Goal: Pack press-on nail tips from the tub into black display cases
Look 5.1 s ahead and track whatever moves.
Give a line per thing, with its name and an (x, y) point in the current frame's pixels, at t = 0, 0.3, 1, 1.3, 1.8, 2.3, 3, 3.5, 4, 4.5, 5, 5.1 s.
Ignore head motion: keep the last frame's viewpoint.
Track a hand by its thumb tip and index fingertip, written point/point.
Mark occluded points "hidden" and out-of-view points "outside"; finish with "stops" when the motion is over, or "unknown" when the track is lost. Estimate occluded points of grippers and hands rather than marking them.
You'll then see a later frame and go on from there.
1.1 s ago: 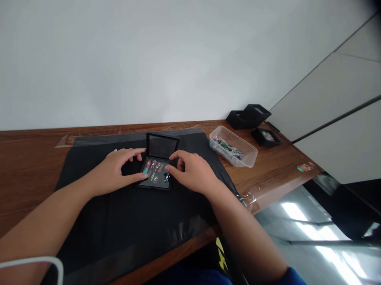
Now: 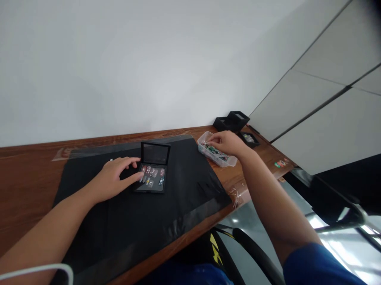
black display case with colorful nail tips: (152, 169) (152, 169) (152, 169) (152, 169) (151, 169) (150, 178) (157, 175) stops
left hand: (141, 174)/(140, 161) (134, 163)/(140, 160) (137, 163)/(139, 159) (140, 169)/(140, 159) (139, 169)/(141, 160) (141, 170)/(141, 162) (140, 185)/(142, 160) (142, 190)/(142, 160) stops
right hand: (211, 143)/(210, 143) (204, 150)/(203, 145) (214, 149)/(214, 147) (212, 139)/(211, 135) (162, 140)/(160, 144) (158, 149)/(159, 155) (165, 146)/(166, 154) (168, 174)/(168, 152) (168, 180)/(174, 165) (169, 186)/(174, 170) stops

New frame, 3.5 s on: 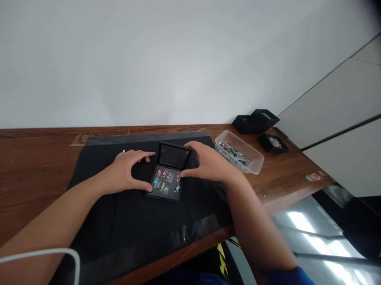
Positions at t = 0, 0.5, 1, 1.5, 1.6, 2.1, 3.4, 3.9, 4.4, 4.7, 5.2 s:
left hand: (152, 186)/(154, 155) (151, 186)/(154, 156) (152, 186)/(155, 157) (154, 187)/(155, 157) (154, 186)/(155, 157) (153, 185)/(155, 157) (153, 186)/(155, 157) (154, 184)/(156, 157) (162, 192)/(150, 139) (164, 191)/(154, 142) (165, 189)/(157, 144)
right hand: (181, 174)/(182, 149) (180, 179)/(187, 164) (181, 186)/(187, 170) (180, 187)/(186, 169) (179, 187)/(186, 169) (184, 190)/(190, 167) (176, 171)/(186, 144) (183, 147)/(184, 149) (183, 146)/(187, 154) (183, 146)/(185, 154) (179, 151)/(181, 155)

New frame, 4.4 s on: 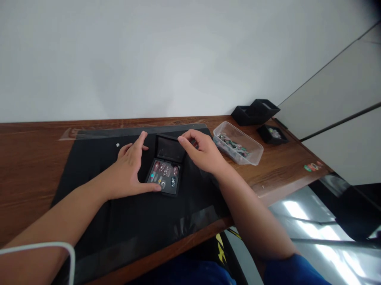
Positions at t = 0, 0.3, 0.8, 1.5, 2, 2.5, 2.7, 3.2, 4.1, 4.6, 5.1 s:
black display case with colorful nail tips: (166, 168) (165, 168) (166, 167) (166, 167) (165, 170) (163, 179) (164, 178) (163, 183) (164, 187) stops
left hand: (159, 186)/(144, 132) (160, 184)/(149, 135) (162, 183)/(152, 136) (160, 180)/(155, 139) (150, 197)/(157, 150) (154, 194)/(161, 147) (154, 193)/(161, 148) (139, 201)/(155, 154) (145, 201)/(159, 156) (151, 203)/(157, 156) (146, 211)/(160, 155)
right hand: (179, 137)/(183, 146) (179, 138)/(182, 147) (175, 143)/(178, 148) (180, 140)/(178, 149) (181, 144)/(179, 152) (173, 172)/(177, 173) (172, 188)/(177, 182) (175, 209)/(176, 200) (173, 205)/(165, 184) (173, 205)/(165, 185) (170, 161)/(175, 157)

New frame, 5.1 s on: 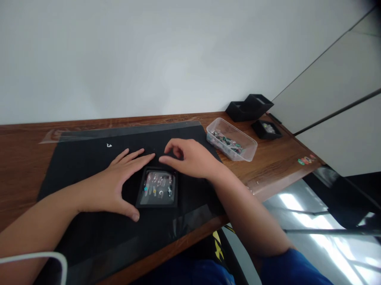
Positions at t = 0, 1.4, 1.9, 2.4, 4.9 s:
black display case with colorful nail tips: (158, 188) (155, 152) (143, 159) (142, 156) hidden
left hand: (138, 213)/(152, 155) (148, 175)/(136, 129) (145, 155)/(141, 143) (145, 156)/(139, 145) unknown
right hand: (161, 160)/(167, 156) (159, 145)/(166, 149) (150, 154)/(154, 155) (150, 157)/(155, 157) (261, 130)/(286, 128)

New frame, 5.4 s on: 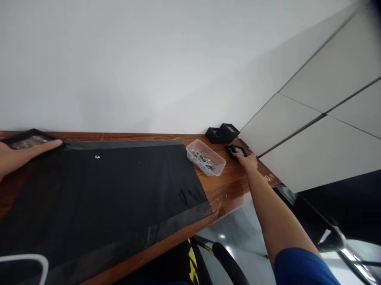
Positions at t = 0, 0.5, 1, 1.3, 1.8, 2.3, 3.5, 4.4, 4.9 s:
black display case with colorful nail tips: hidden (67, 134) (125, 170) (138, 172) (249, 140) (238, 148) (238, 148) (236, 151) (235, 153)
black display case with pale nail tips: (236, 151) (234, 150) (228, 151) stops
right hand: (233, 154)/(249, 154) (236, 145)/(251, 147) (133, 189)/(124, 141) (147, 186)/(134, 144) (241, 144)/(261, 137) (232, 150)/(247, 148) (233, 151)/(245, 150) unknown

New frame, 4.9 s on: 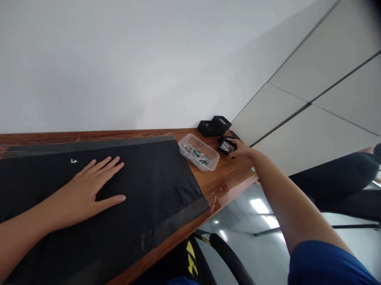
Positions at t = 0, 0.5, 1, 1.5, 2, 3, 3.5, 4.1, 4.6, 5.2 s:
black display case with colorful nail tips: (228, 146) (229, 146) (230, 146) (237, 141) (233, 143) (229, 144) stops
left hand: (122, 196)/(124, 164) (122, 192)/(126, 164) (120, 195)/(123, 164) (118, 196)/(117, 161) (117, 194)/(119, 163) (114, 188)/(119, 162) stops

